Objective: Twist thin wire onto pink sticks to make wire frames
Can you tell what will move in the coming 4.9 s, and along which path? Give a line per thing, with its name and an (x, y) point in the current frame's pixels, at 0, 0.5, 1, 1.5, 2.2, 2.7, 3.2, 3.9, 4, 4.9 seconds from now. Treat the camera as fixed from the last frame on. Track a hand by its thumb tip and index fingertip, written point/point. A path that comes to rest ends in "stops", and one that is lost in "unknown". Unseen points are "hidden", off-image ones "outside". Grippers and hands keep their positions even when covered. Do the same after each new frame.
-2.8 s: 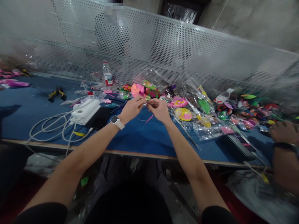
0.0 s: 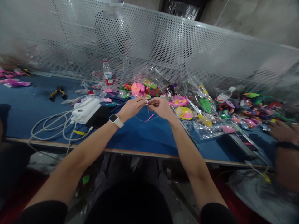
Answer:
right hand: (146, 107)/(148, 105) (147, 106)/(150, 104) (147, 107)/(149, 102) (145, 106)/(148, 103) (145, 108)/(149, 102) (146, 111)/(148, 105) (148, 111)/(149, 104) (150, 113)/(152, 104) (150, 113)/(151, 104) (147, 111)/(150, 107)

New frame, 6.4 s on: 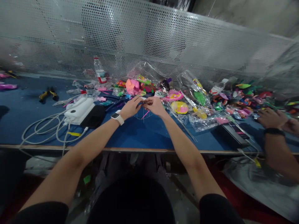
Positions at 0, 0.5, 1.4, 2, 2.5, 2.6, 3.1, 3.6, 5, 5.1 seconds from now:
left hand: (141, 104)/(144, 103) (139, 101)/(143, 101) (139, 100)/(144, 97) (140, 102)/(144, 100) (142, 102)/(144, 100) (142, 102)/(144, 100) (143, 103)/(144, 100) (143, 100)/(143, 101) (140, 98)/(142, 98) (141, 98)/(143, 98)
right hand: (143, 106)/(143, 104) (143, 105)/(143, 102) (143, 103)/(142, 100) (142, 101)/(143, 102) (142, 101)/(143, 103) (143, 101)/(143, 103) (143, 102)/(143, 103) (145, 102)/(142, 104) (143, 100)/(142, 100) (143, 100)/(142, 100)

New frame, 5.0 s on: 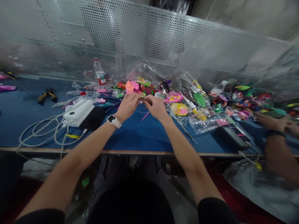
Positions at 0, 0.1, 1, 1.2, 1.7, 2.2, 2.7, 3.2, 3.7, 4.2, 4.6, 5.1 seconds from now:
thin wire frame with small white piece: (142, 100) (142, 101) (143, 105) (144, 105) (144, 106) (144, 104) (143, 103) (139, 102) stops
left hand: (140, 99)/(142, 99) (140, 100)/(142, 100) (142, 103)/(142, 103) (141, 103)/(144, 104) (141, 105)/(145, 102) (142, 103)/(143, 104) (142, 103)/(142, 105) (129, 91)/(129, 96) (135, 97)/(134, 99) (142, 104)/(142, 103) (142, 104)/(140, 107) (142, 105)/(141, 108)
right hand: (143, 101)/(142, 102) (143, 101)/(142, 102) (144, 103)/(144, 103) (144, 103)/(144, 105) (144, 107)/(144, 105) (145, 107)/(143, 106) (142, 107)/(142, 101) (142, 100)/(147, 95) (150, 93)/(152, 93) (143, 102)/(144, 97) (142, 102)/(142, 102) (143, 104)/(139, 103)

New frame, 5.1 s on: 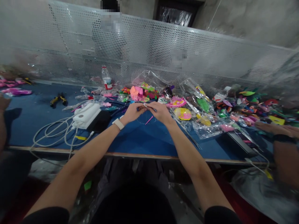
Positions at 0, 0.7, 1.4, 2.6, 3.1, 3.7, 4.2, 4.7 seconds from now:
thin wire frame with small white piece: (145, 106) (146, 106) (146, 107) (147, 107) (144, 107) (140, 113) stops
left hand: (147, 109)/(145, 112) (146, 109)/(145, 110) (145, 109)/(144, 111) (145, 111)/(145, 114) (128, 106)/(128, 99) (104, 120)/(107, 106) (108, 116)/(108, 105) (107, 116)/(109, 106)
right hand: (147, 108)/(143, 107) (146, 108)/(146, 109) (146, 112)/(145, 105) (147, 111)/(151, 115) (146, 106)/(148, 111) (142, 111)/(144, 114) (141, 113)/(142, 116) (140, 114)/(142, 116)

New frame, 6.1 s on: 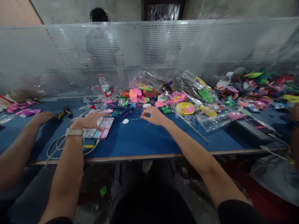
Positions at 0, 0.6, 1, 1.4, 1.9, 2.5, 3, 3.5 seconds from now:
left hand: (105, 130)/(110, 114) (104, 130)/(109, 115) (105, 130)/(109, 115) (107, 119)/(109, 116) (104, 118)/(108, 114) (106, 118)/(109, 114) (108, 129)/(112, 112) (108, 132)/(112, 114)

